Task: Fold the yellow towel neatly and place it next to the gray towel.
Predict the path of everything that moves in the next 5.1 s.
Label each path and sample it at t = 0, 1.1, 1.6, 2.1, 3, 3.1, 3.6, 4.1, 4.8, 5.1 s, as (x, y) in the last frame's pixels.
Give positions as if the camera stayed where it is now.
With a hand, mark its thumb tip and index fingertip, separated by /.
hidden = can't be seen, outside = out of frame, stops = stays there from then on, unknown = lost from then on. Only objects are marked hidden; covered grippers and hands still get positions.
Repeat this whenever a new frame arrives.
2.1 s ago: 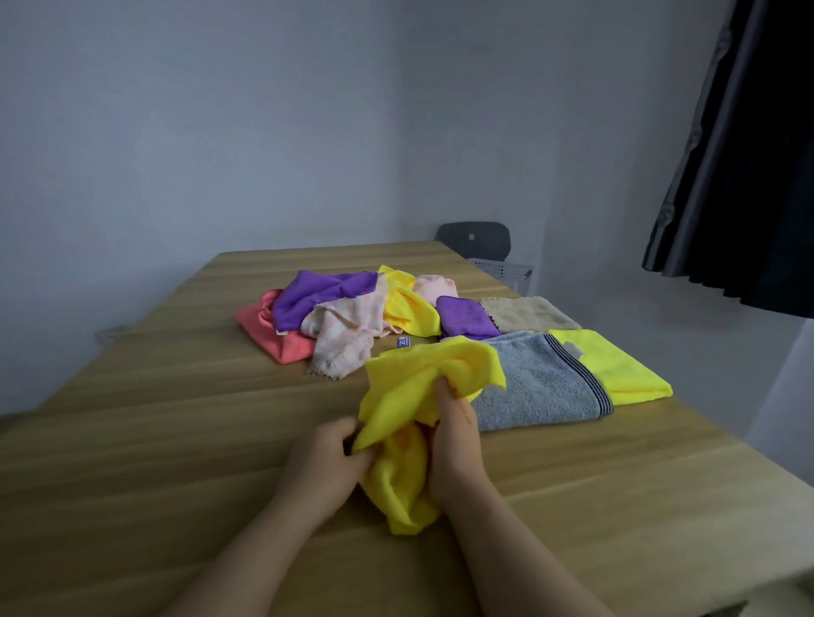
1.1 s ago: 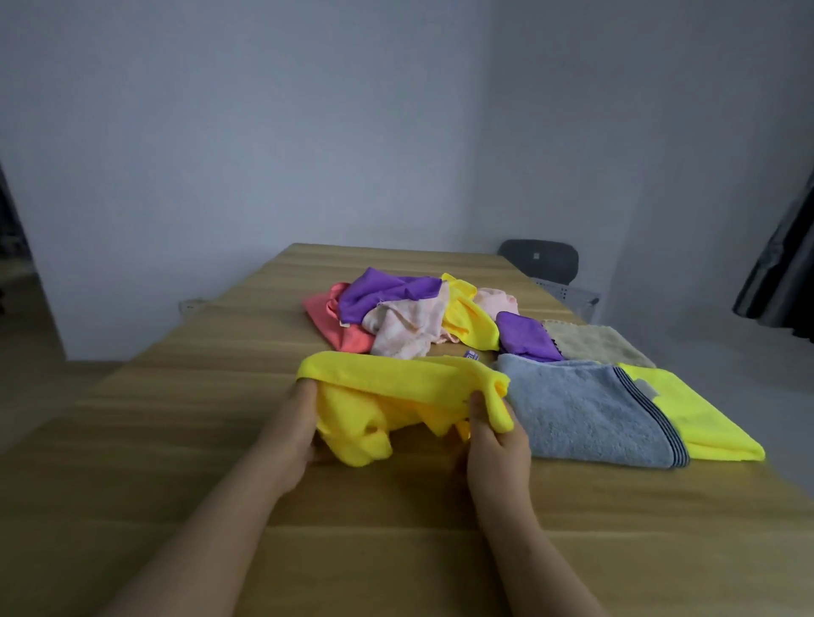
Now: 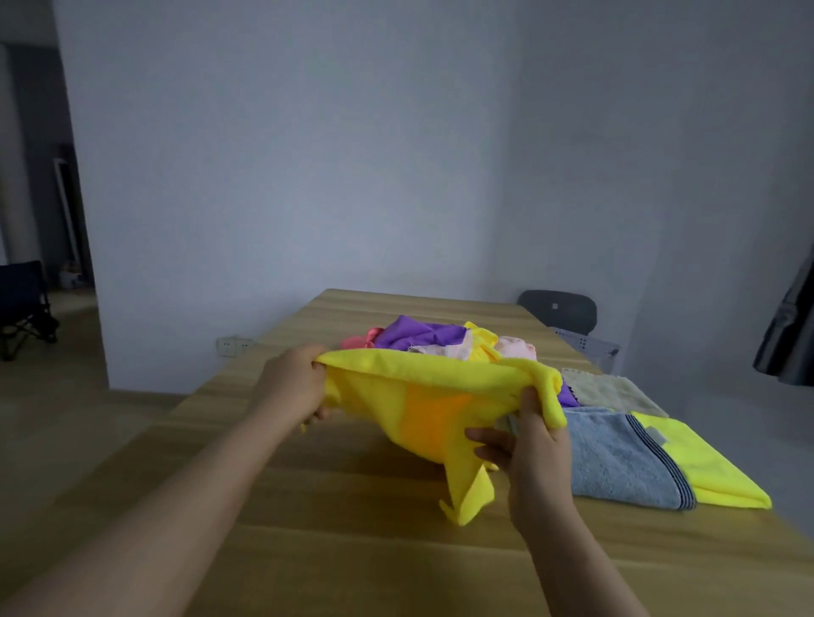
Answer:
yellow towel: (435, 405) (377, 498) (370, 511) (368, 496) (358, 496) (361, 493) (370, 487) (369, 472) (365, 473) (358, 475)
left hand: (314, 358)/(339, 364) (386, 448)/(372, 419) (365, 462)/(356, 431) (387, 440)/(387, 412) (395, 435)/(387, 410) (394, 436)/(386, 411) (394, 494)/(375, 457) (306, 428)/(324, 402) (207, 481)/(174, 480) (302, 462)/(293, 420)
right hand: (531, 383)/(524, 380) (431, 464)/(437, 436) (441, 468)/(454, 455) (425, 444)/(437, 422) (429, 417)/(435, 398) (422, 435)/(432, 414) (436, 476)/(442, 448) (387, 459)/(388, 435) (385, 458)/(386, 435) (380, 461)/(381, 436)

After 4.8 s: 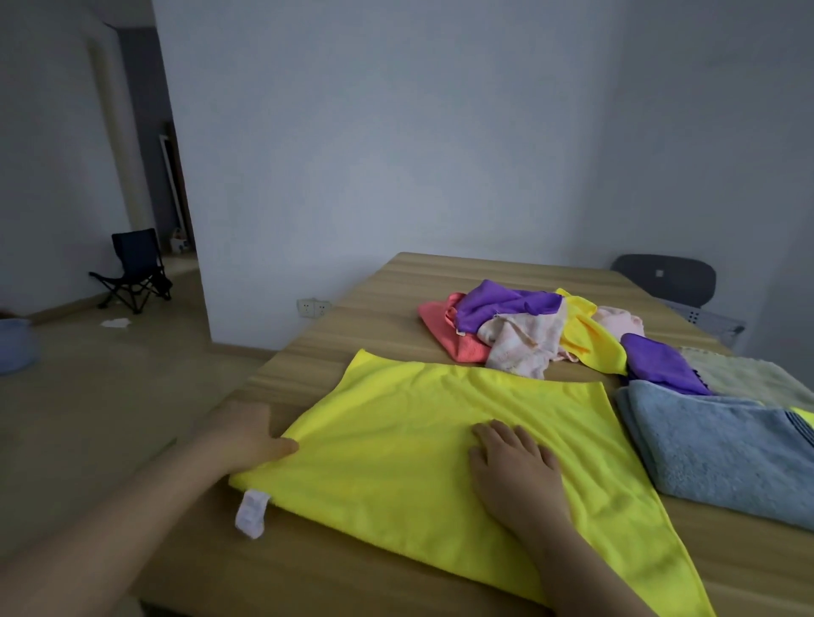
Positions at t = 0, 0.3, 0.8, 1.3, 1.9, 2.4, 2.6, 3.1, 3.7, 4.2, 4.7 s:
yellow towel: (452, 452) (443, 453) (458, 460) (458, 466) (440, 459) (357, 461) (370, 454) (453, 479) (458, 456) (465, 452) (467, 445)
left hand: (296, 442)/(266, 438) (385, 434)/(375, 389) (398, 441)/(386, 400) (404, 451)/(390, 409) (345, 433)/(342, 398) (305, 392)/(321, 381) (330, 422)/(326, 385) (416, 397)/(418, 394) (405, 364)/(402, 359) (410, 371)/(412, 380) (420, 360)/(410, 362)
right hand: (474, 439)/(472, 413) (468, 442)/(468, 414) (626, 467)/(623, 473) (622, 483)/(658, 500) (554, 410)/(556, 405) (342, 378)/(351, 374) (375, 432)/(383, 406) (529, 415)/(523, 414) (520, 380)/(534, 366) (517, 387)/(511, 375) (533, 376)/(527, 371)

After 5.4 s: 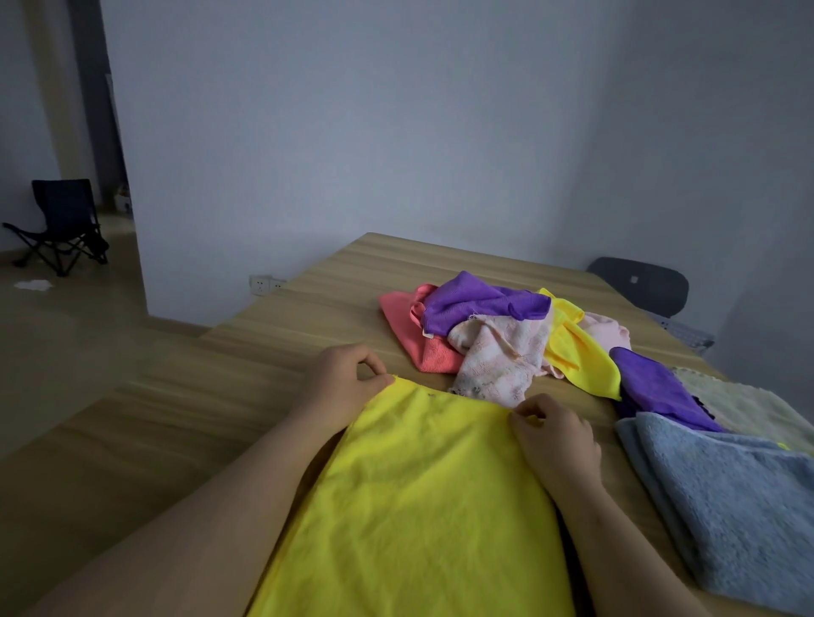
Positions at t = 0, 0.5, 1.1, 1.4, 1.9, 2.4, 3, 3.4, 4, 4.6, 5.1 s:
yellow towel: (430, 494) (436, 494) (430, 490) (423, 500) (429, 594) outside (429, 616) (432, 609) (431, 612) outside outside
left hand: (393, 377)/(386, 379) (397, 377)/(386, 380) (401, 378)/(382, 375) (369, 377)/(381, 368) outside/(353, 608) outside/(272, 591) outside outside (236, 581)/(207, 613) outside outside
right hand: (515, 412)/(512, 410) (529, 409)/(524, 411) (543, 417)/(526, 408) (541, 429)/(538, 406) outside outside outside outside outside outside outside

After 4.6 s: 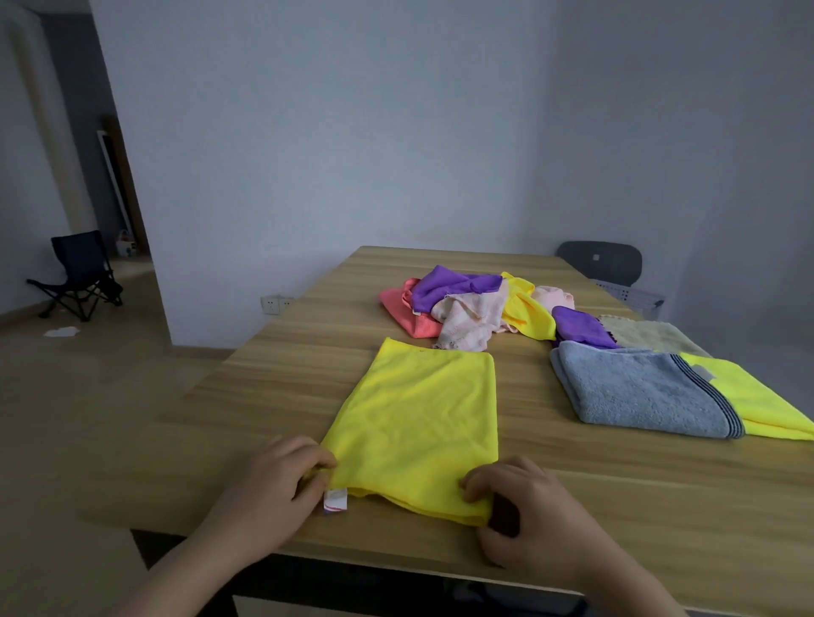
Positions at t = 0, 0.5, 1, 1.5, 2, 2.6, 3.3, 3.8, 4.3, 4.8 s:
yellow towel: (420, 422) (428, 436) (428, 436) (439, 389) (430, 397) (428, 392) (437, 394) (459, 404) (464, 405) (477, 405)
left hand: (340, 468)/(343, 461) (354, 566)/(358, 505) (363, 496)/(368, 436) (378, 324)/(370, 348) (383, 366)/(379, 352) (376, 345)/(378, 343) (421, 356)/(427, 336) (457, 395)/(450, 368) (438, 393)/(421, 367) (444, 397)/(437, 366)
right hand: (482, 534)/(457, 481) (532, 517)/(511, 491) (534, 454)/(533, 466) (515, 334)/(507, 341) (474, 367)/(477, 346) (483, 354)/(486, 351) (458, 335)/(461, 321) (471, 389)/(483, 369) (501, 394)/(526, 383) (526, 390)/(534, 378)

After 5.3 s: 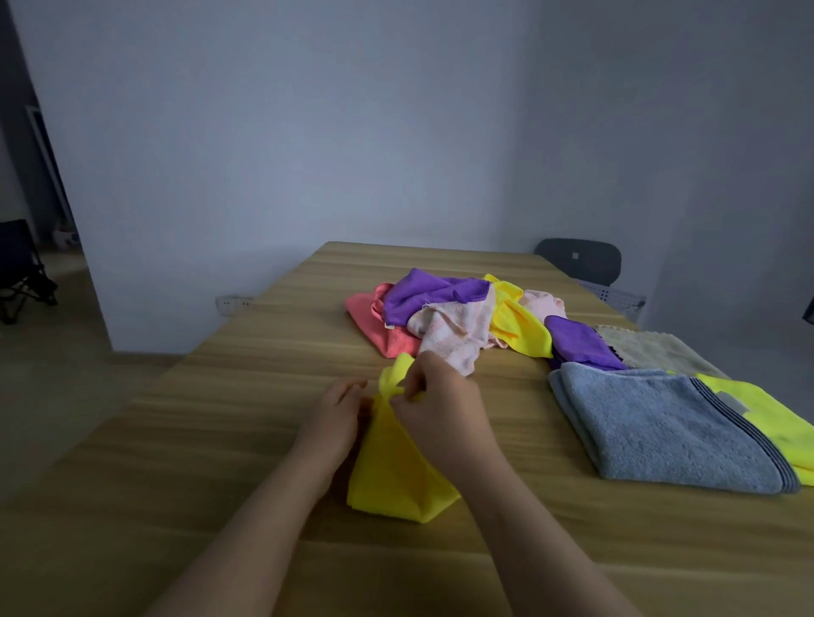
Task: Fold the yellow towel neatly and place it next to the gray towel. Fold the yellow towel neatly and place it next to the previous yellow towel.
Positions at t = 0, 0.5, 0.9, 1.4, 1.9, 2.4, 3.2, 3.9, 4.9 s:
yellow towel: (397, 452) (404, 450) (408, 455) (440, 457) (503, 420) (520, 406) (530, 407) stops
yellow towel: (518, 319) (518, 319) (518, 319) (518, 319) (518, 319) (518, 319) (518, 319) (517, 308) (560, 254)
left hand: (361, 384)/(380, 381) (385, 430)/(382, 386) (467, 431)/(458, 400) (487, 449)/(471, 405) (540, 403)/(515, 372) (555, 402)/(546, 375) (573, 431)/(566, 400) (520, 324)/(546, 307) (536, 168)/(546, 160)
right hand: (400, 392)/(407, 391) (451, 397)/(449, 400) (488, 418)/(481, 416) (562, 401)/(553, 397) (600, 413)/(589, 390) (610, 428)/(588, 426) (613, 403)/(587, 395) (604, 367)/(593, 357) (615, 365)/(617, 341)

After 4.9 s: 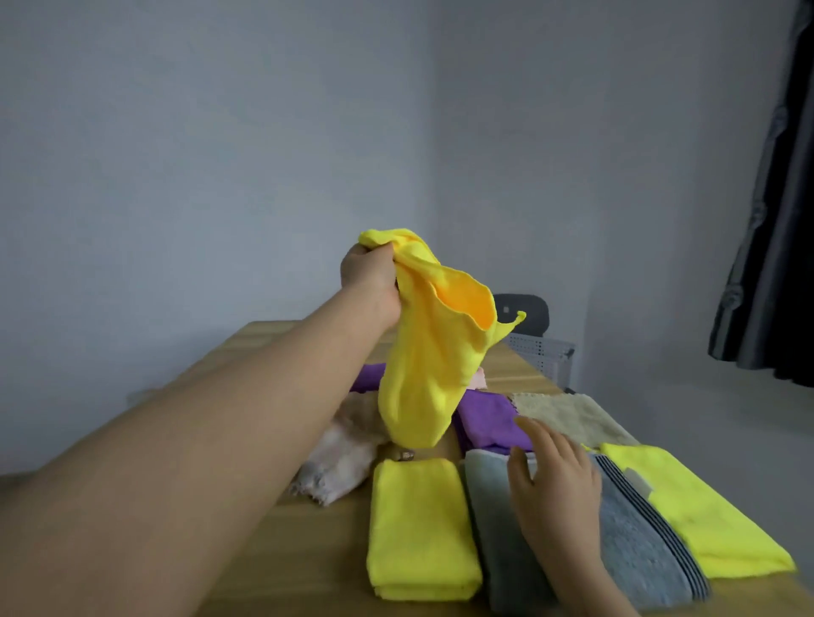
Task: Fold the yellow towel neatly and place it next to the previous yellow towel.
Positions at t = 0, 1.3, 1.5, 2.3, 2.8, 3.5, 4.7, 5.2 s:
yellow towel: (432, 337) outside outside (207, 591) outside outside outside outside
left hand: (393, 249)/(396, 242) (177, 548)/(214, 537) (132, 534)/(183, 521) (139, 540)/(122, 521) (131, 607)/(145, 519) outside/(165, 537) outside/(86, 575) outside/(130, 557)
right hand: (511, 459)/(510, 428) (184, 574)/(265, 489) outside/(259, 538) (258, 553)/(248, 538) outside/(199, 585) (210, 603)/(233, 563) (286, 591)/(287, 515) outside/(238, 582)

